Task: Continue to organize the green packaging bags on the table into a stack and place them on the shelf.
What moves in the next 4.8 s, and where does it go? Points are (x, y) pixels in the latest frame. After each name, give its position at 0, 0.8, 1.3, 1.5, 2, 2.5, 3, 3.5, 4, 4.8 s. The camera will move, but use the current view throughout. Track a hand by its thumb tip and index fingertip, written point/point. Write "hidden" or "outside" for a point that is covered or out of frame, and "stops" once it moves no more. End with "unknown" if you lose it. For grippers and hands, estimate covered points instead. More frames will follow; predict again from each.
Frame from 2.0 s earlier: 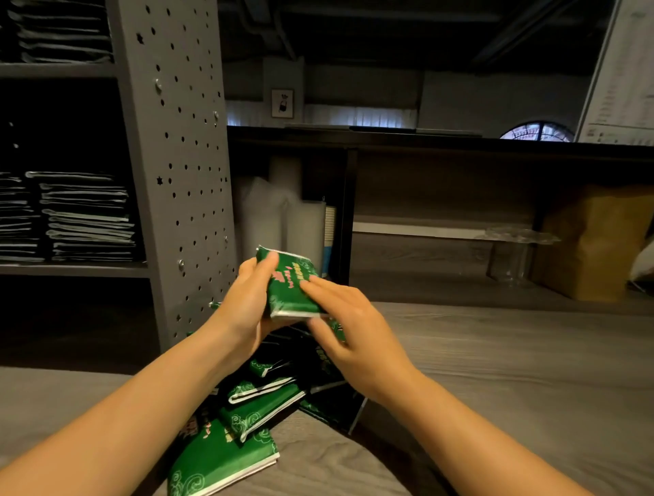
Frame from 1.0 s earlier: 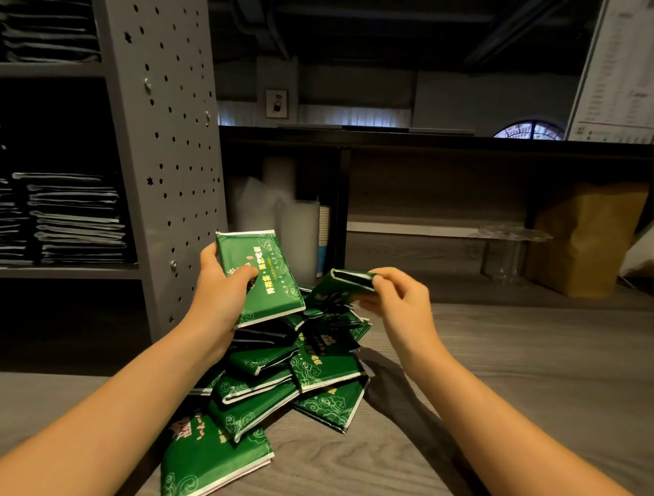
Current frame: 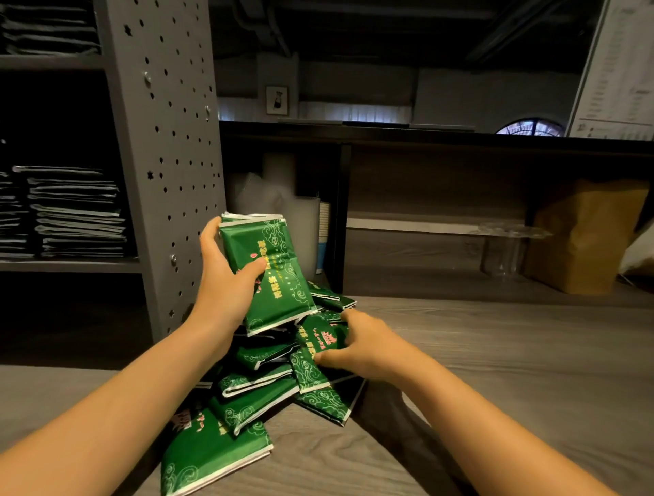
stack of green packaging bags: (266, 274) (269, 289) (268, 276) (268, 276) (269, 283) (275, 293) (271, 276) (245, 259) (254, 263) (288, 284)
green packaging bag: (320, 352) (288, 277) (271, 277) (271, 278) (273, 284) hidden hidden hidden hidden hidden
green packaging bag: (331, 395) (331, 395) (328, 389) (330, 392) (384, 319) (296, 287) (270, 275) (238, 259) (247, 263) (282, 279)
green packaging bag: hidden hidden hidden hidden hidden hidden hidden (310, 291) (331, 323) (362, 271)
left hand: (262, 253)/(225, 211) (266, 240)/(267, 241) (261, 252)/(240, 226) (261, 252)/(241, 226) (262, 256)/(244, 232) (264, 251)/(273, 250) (260, 251)/(242, 232) (244, 244)/(216, 203) (253, 247)/(228, 207) (277, 255)/(261, 230)
right hand: (314, 358)/(332, 330) (296, 298)/(284, 257) (315, 377)/(340, 349) (317, 387)/(337, 348) (384, 310)/(379, 296) (283, 303)/(284, 272) (353, 293)/(333, 268) (303, 271)/(307, 267) (331, 331)/(322, 299) (370, 271)/(370, 224)

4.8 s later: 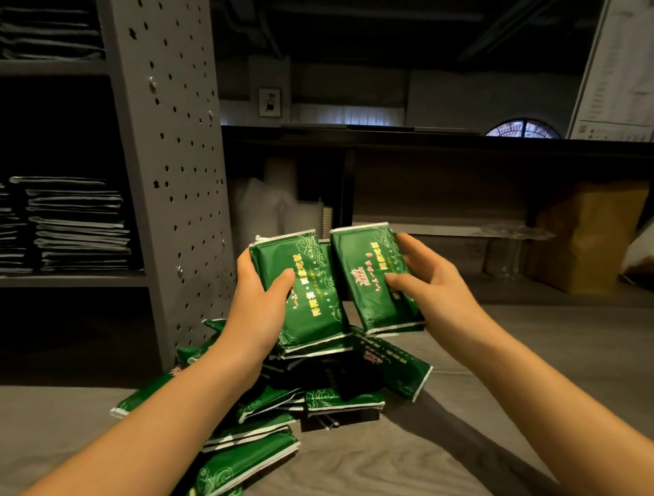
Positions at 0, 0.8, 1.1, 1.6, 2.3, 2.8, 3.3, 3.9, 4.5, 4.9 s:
stack of green packaging bags: (299, 294) (308, 295) (299, 290) (299, 295) (308, 303) (282, 278) (286, 284) (284, 285) (294, 297) (304, 302)
green packaging bag: (376, 279) (310, 294) (301, 290) (300, 294) hidden hidden hidden hidden hidden hidden
green packaging bag: (391, 365) (391, 365) (389, 359) (376, 269) (317, 305) (284, 278) (287, 284) (285, 285) (294, 295) hidden
green packaging bag: hidden hidden hidden (355, 353) (355, 353) (355, 353) (352, 355) (390, 284) (371, 264) (315, 302)
left hand: (288, 265)/(270, 238) (310, 266)/(259, 207) (299, 262)/(256, 205) (297, 260)/(252, 210) (324, 268)/(259, 218) (281, 245)/(227, 214) (285, 252)/(247, 223) (289, 254)/(247, 218) (287, 261)/(253, 229) (298, 257)/(257, 225)
right hand: (384, 279)/(383, 231) (376, 349)/(374, 307) (378, 359)/(376, 312) (383, 265)/(372, 250) (318, 301)/(327, 255) (350, 353)/(343, 327) (348, 365)/(364, 347) (411, 267)/(402, 274) (370, 273)/(380, 230) (313, 311)/(335, 256)

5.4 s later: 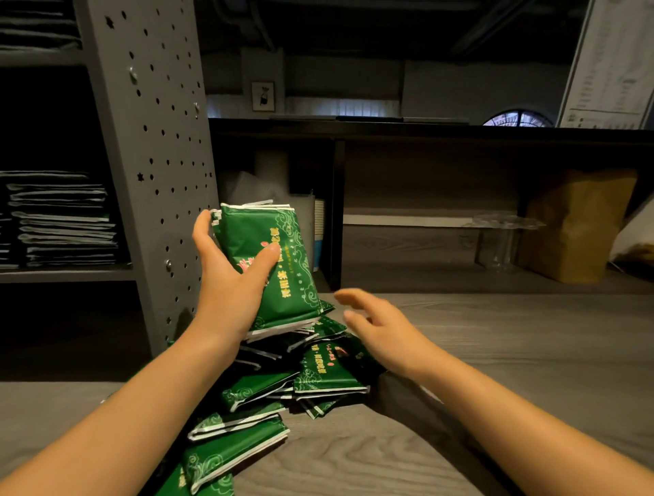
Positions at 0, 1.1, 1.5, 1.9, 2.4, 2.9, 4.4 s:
stack of green packaging bags: (268, 271) (279, 286) (288, 291) (295, 294) (306, 300) (264, 272) (293, 303)
green packaging bag: (271, 271) (284, 285) (293, 288) (299, 290) hidden hidden hidden
green packaging bag: hidden (396, 351) (412, 351) (382, 277) (314, 300) (269, 273) hidden
green packaging bag: hidden (343, 320) (343, 320) (343, 320) (331, 327) (320, 334) (306, 307)
left hand: (272, 240)/(217, 202) (290, 258)/(234, 215) (295, 264)/(245, 218) (300, 263)/(255, 220) (319, 267)/(262, 217) (273, 245)/(208, 205) (321, 270)/(244, 218)
right hand: (339, 315)/(328, 293) (378, 351)/(389, 320) (404, 353)/(385, 298) (382, 267)/(378, 228) (320, 286)/(337, 229) (335, 330)/(325, 302) (312, 301)/(314, 253)

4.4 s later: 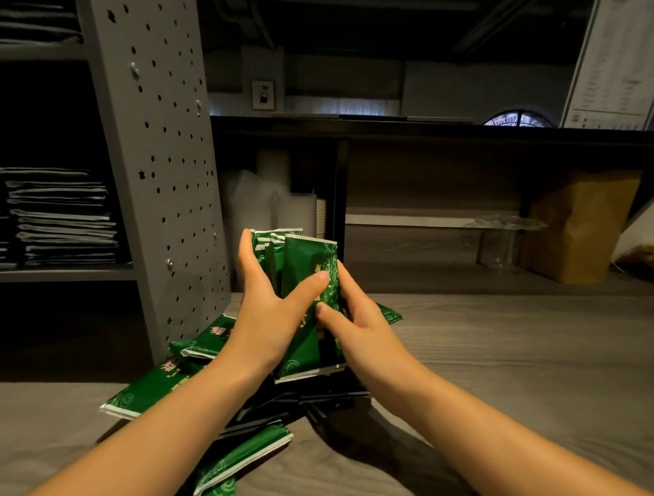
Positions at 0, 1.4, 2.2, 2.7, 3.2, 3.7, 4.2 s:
stack of green packaging bags: (296, 304) (270, 282) (292, 302) (282, 294) (286, 298) stops
green packaging bag: (310, 308) (277, 282) hidden hidden hidden hidden hidden
green packaging bag: hidden (358, 290) (306, 307) (294, 293) (296, 296) stops
green packaging bag: (384, 314) (384, 314) (384, 314) (357, 320) (373, 327) (372, 326) (395, 333)
left hand: (325, 271)/(246, 218) (273, 247)/(205, 213) (322, 277)/(241, 218) (296, 260)/(223, 214) (298, 264)/(230, 218) (305, 266)/(238, 218) (302, 266)/(237, 217)
right hand: (316, 303)/(318, 253) (373, 291)/(360, 283) (310, 312)/(299, 272) (371, 334)/(351, 312) (377, 334)/(373, 310) (389, 322)/(379, 311) (398, 335)/(403, 318)

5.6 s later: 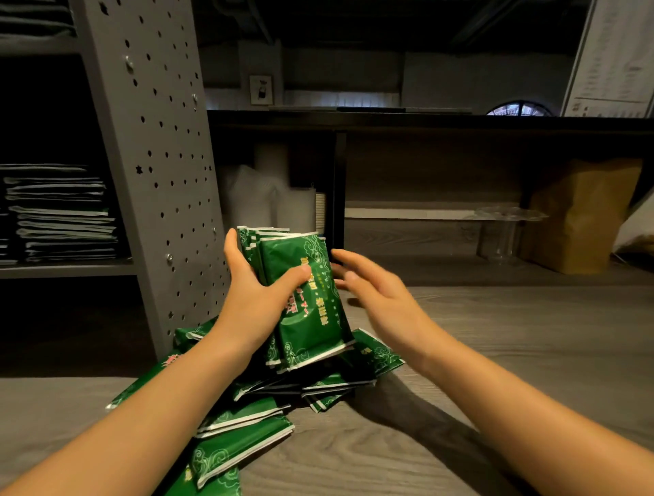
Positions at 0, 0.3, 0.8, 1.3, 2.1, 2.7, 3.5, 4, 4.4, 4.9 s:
stack of green packaging bags: (292, 298) (279, 285) (280, 286) (278, 293) (298, 304) (298, 303) (302, 305) (317, 315) (343, 307) (424, 353)
green packaging bag: (307, 301) (289, 286) (290, 289) (270, 297) hidden hidden hidden hidden hidden hidden
green packaging bag: (337, 372) (337, 362) (367, 320) (308, 283) (308, 315) (306, 312) (309, 312) hidden hidden hidden
green packaging bag: (370, 360) (370, 360) (370, 360) (370, 360) (370, 360) (352, 368) (390, 278) (330, 326) (349, 314) (420, 367)
left hand: (305, 261)/(233, 217) (286, 247)/(215, 204) (289, 250)/(220, 204) (285, 240)/(219, 217) (314, 276)/(250, 214) (309, 276)/(249, 217) (310, 275)/(254, 220) (329, 291)/(269, 223) (355, 284)/(294, 202) (441, 351)/(411, 270)
right hand: (345, 277)/(332, 251) (322, 341)/(346, 302) (366, 320)/(378, 267) (320, 284)/(302, 258) (354, 343)/(365, 313) (356, 360)/(365, 332) (385, 248)/(377, 249) (324, 290)/(338, 264) (342, 274)/(362, 221) (435, 343)/(472, 219)

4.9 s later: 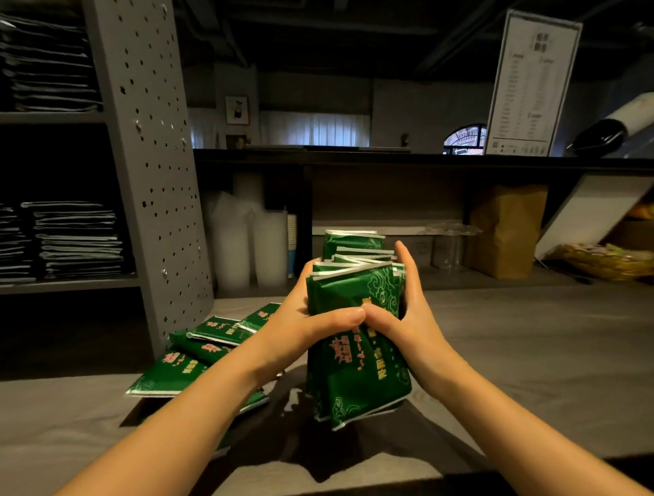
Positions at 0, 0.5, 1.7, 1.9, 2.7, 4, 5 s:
stack of green packaging bags: (358, 331) (370, 363) (367, 378) (369, 370) (368, 337) outside outside
green packaging bag: (360, 345) (383, 391) (374, 405) (373, 394) (368, 354) outside hidden
left hand: (363, 324)/(353, 275) (381, 349)/(328, 269) (376, 366)/(316, 270) (388, 371)/(324, 277) (379, 310)/(329, 250) outside outside
right hand: (358, 320)/(394, 237) (368, 367)/(421, 266) (361, 384)/(410, 280) (356, 367)/(409, 279) (348, 326)/(351, 278) outside outside

